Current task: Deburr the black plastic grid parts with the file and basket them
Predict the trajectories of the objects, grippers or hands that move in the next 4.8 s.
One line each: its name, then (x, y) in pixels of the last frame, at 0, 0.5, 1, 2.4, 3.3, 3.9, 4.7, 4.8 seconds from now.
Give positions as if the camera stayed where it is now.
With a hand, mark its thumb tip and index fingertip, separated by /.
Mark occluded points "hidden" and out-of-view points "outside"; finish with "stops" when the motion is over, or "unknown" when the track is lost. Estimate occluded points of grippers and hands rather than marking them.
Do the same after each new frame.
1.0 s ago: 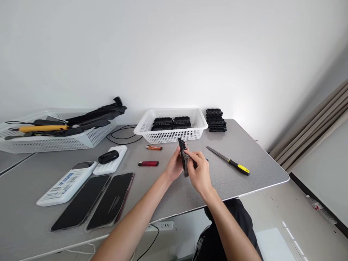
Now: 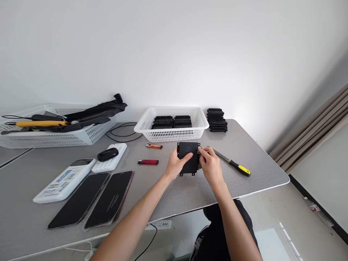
black plastic grid part: (188, 157) (175, 151) (191, 159) (191, 159) (193, 163) (184, 154) (188, 155) (187, 154)
gray sandpaper scrap: (200, 159) (196, 176) (204, 152) (189, 155) (196, 149) (196, 177) (198, 166) (198, 164)
left hand: (193, 153)/(189, 147) (179, 144)/(175, 142) (188, 149)/(190, 149) (182, 149)/(189, 151) (185, 151)/(193, 149) (169, 145)/(180, 141) (172, 146)/(187, 145) (172, 146)/(183, 143)
right hand: (203, 155)/(197, 148) (198, 166)/(188, 166) (206, 151)/(202, 143) (195, 158)/(186, 154) (201, 152)/(195, 146) (192, 171)/(182, 170) (192, 170)/(180, 171) (193, 173)/(181, 175)

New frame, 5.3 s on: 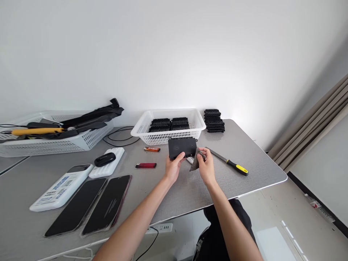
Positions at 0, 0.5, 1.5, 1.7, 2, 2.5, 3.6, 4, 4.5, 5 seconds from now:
black plastic grid part: (182, 148) (195, 158) (190, 161) (188, 160) (184, 158) (182, 156) (186, 147) (186, 144) (185, 142) (180, 139)
gray sandpaper scrap: (196, 159) (209, 154) (201, 160) (199, 160) (197, 167) (200, 174) (187, 173) stops
left hand: (184, 152)/(182, 145) (190, 161)/(195, 159) (193, 157)/(190, 151) (192, 156)/(189, 150) (186, 153)/(184, 150) (185, 152)/(181, 149) (174, 151)/(170, 143) (180, 148)/(181, 143) (181, 147)/(182, 143) (176, 147)/(177, 143)
right hand: (199, 154)/(199, 150) (212, 150)/(211, 146) (204, 154)/(198, 148) (202, 155)/(196, 149) (199, 161)/(191, 157) (199, 165)/(191, 168) (194, 155)/(195, 149) (192, 154)/(195, 147) (192, 151)/(192, 145) (193, 160)/(190, 155)

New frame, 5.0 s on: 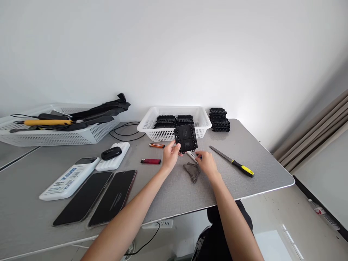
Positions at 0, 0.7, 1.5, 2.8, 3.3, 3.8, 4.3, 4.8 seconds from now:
black plastic grid part: (185, 136) (186, 137) (190, 140) (196, 143) (196, 143) stops
white marker pen: (192, 157) (194, 157) (222, 143) (209, 147) (210, 147) (210, 154) (209, 155) (215, 151)
left hand: (182, 144)/(182, 140) (182, 144)/(183, 142) (185, 146)/(185, 142) (191, 150)/(193, 146) (191, 150)/(192, 146) (191, 150)/(193, 146) stops
right hand: (197, 159)/(195, 153) (198, 162)/(198, 158) (213, 145)/(211, 147) (199, 150)/(201, 156) (200, 150)/(202, 156) (202, 153)/(202, 151) (202, 154)/(200, 153) (206, 149)/(205, 148)

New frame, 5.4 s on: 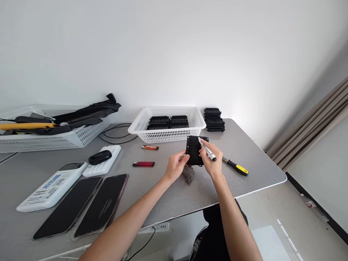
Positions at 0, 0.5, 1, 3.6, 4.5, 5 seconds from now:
black plastic grid part: (196, 150) (195, 149) (176, 140) (158, 117) stops
black plastic grid part: hidden (215, 119) (215, 119) hidden (210, 116) (191, 136)
white marker pen: (208, 149) (220, 144) (192, 155) (194, 165) stops
left hand: (192, 155)/(194, 150) (188, 153)/(190, 149) (173, 145)/(174, 145) (153, 118)/(152, 119) (171, 132)/(173, 129) (179, 141)/(180, 139)
right hand: (204, 149)/(200, 141) (209, 149)/(214, 138) (199, 165)/(193, 153) (195, 106)/(192, 104) (214, 125)/(208, 121) (197, 146)/(190, 143)

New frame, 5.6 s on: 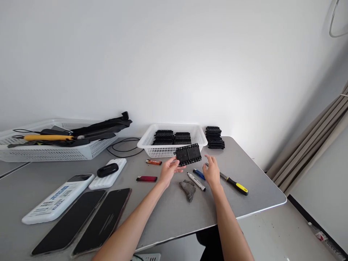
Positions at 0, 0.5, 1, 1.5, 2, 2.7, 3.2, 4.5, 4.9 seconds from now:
black plastic grid part: (188, 154) (190, 155) (191, 156) (194, 158) (199, 162) (203, 164) (203, 164) (199, 163) (203, 166)
blue lighter: (199, 174) (199, 173) (211, 163) (189, 171) (192, 176) (195, 177) (196, 176) (208, 171) (198, 177)
left hand: (180, 160)/(180, 157) (180, 161)/(180, 156) (181, 161)/(180, 157) (185, 165)/(185, 160) (190, 168)/(189, 163) (192, 170)/(193, 165) stops
right hand: (206, 165)/(204, 156) (202, 176)/(201, 174) (208, 165)/(206, 163) (188, 162)/(185, 170) (191, 168)/(190, 176) (193, 169)/(192, 177) (194, 169)/(194, 175) (207, 165)/(207, 171) (195, 169)/(194, 176)

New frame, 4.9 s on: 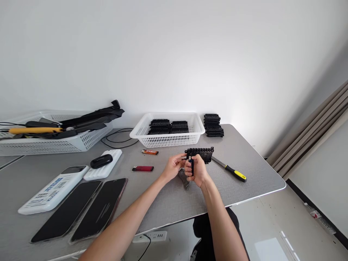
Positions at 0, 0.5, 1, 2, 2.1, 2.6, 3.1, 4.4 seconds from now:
black plastic grid part: (200, 154) (189, 145) (193, 155) (192, 152) (193, 152) (196, 153) (196, 153) (186, 148)
blue lighter: (192, 166) (209, 154) (212, 155) (195, 162) (193, 164) (195, 165) (197, 164) (204, 155)
left hand: (188, 160)/(189, 155) (182, 154)/(181, 148) (187, 158)/(190, 152) (187, 158)/(189, 152) (188, 159)/(190, 154) (189, 160)/(192, 156) (190, 162)/(193, 156) (181, 153)/(180, 148)
right hand: (191, 158)/(190, 165) (198, 151)/(205, 157) (203, 151)/(209, 156) (193, 155)/(193, 163) (192, 156)/(192, 164) (193, 158)/(193, 165) (197, 157)/(195, 163) (195, 154)/(201, 159)

